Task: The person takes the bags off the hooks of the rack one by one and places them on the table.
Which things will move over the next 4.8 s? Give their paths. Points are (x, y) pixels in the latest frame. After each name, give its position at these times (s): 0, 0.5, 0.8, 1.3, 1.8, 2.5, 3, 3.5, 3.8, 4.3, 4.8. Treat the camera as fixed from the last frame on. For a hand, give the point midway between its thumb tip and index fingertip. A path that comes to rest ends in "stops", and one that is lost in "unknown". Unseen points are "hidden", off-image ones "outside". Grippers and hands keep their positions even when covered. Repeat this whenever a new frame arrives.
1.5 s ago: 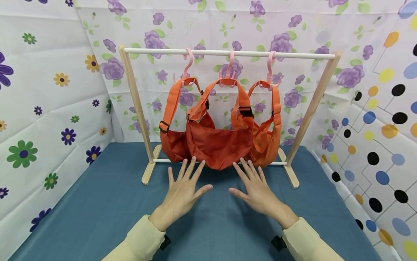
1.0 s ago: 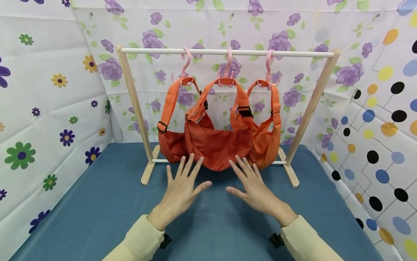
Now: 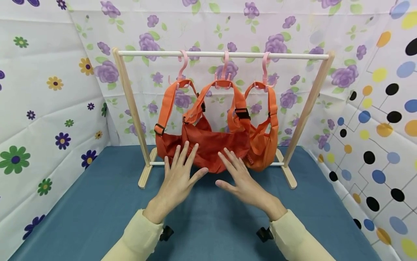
left hand: (200, 156) (200, 144) unknown
right hand: (215, 166) (213, 158) (212, 154) (212, 144) (205, 132) (198, 113) (194, 101) (191, 97) (190, 93) (187, 87) (181, 85)

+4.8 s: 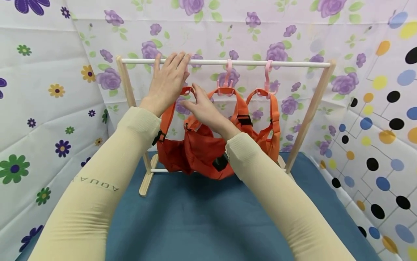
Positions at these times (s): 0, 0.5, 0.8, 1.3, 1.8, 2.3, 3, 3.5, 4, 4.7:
orange shoulder bag: (176, 153) (176, 153) (176, 153) (173, 154) (174, 151) (173, 150) (175, 151) (171, 163) (171, 166) (166, 180)
right hand: (184, 91) (185, 91) (186, 92) (187, 95) (187, 90) (185, 84) (180, 86) (178, 89) (175, 94) (167, 109)

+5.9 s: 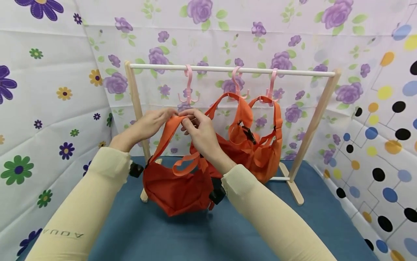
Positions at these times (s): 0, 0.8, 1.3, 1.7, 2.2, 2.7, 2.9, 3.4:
orange shoulder bag: (178, 186) (181, 185) (173, 176) (168, 172) (164, 168) (158, 165) (159, 164) (155, 173)
left hand: (177, 113) (161, 162) (151, 149) (148, 135) (151, 128) (152, 121) (150, 120) (137, 129)
right hand: (179, 117) (191, 119) (204, 131) (207, 147) (205, 162) (204, 170) (200, 178) (195, 182)

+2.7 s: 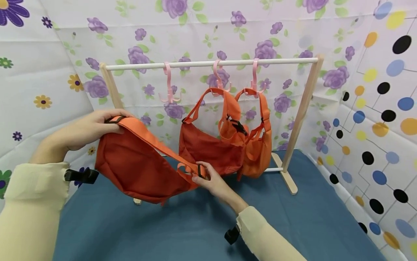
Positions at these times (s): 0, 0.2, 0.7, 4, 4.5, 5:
orange shoulder bag: (143, 167) (144, 167) (142, 176) (104, 231) (110, 229) (103, 232)
left hand: (132, 124) (130, 123) (119, 132) unknown
right hand: (193, 168) (190, 177) (185, 181) (150, 217) (153, 216) (161, 202)

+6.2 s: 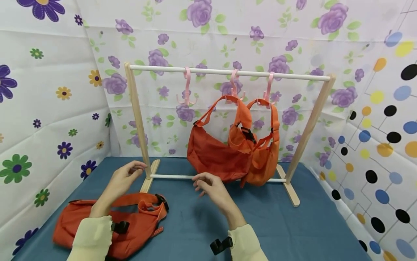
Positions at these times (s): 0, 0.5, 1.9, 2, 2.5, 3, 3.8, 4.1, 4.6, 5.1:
left hand: (144, 166) (152, 164) (178, 157) (179, 156) (184, 148) (192, 137) (205, 120) (212, 116) (215, 107) (216, 104)
right hand: (192, 179) (201, 174) (226, 165) (228, 162) (235, 151) (240, 134) (243, 111) (240, 93) (228, 77) (226, 74)

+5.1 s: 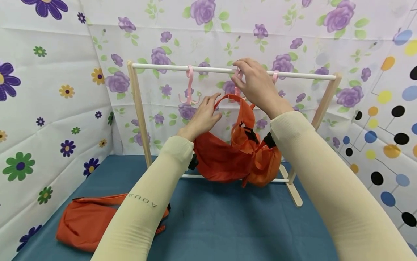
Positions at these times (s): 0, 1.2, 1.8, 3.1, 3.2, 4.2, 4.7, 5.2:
orange shoulder bag: (223, 156) (224, 158) (225, 159) (224, 160) (223, 161) (218, 168) (212, 170) (210, 171)
left hand: (218, 103) (217, 106) (217, 107) (227, 93) (228, 93) (226, 94) (221, 95) (219, 95)

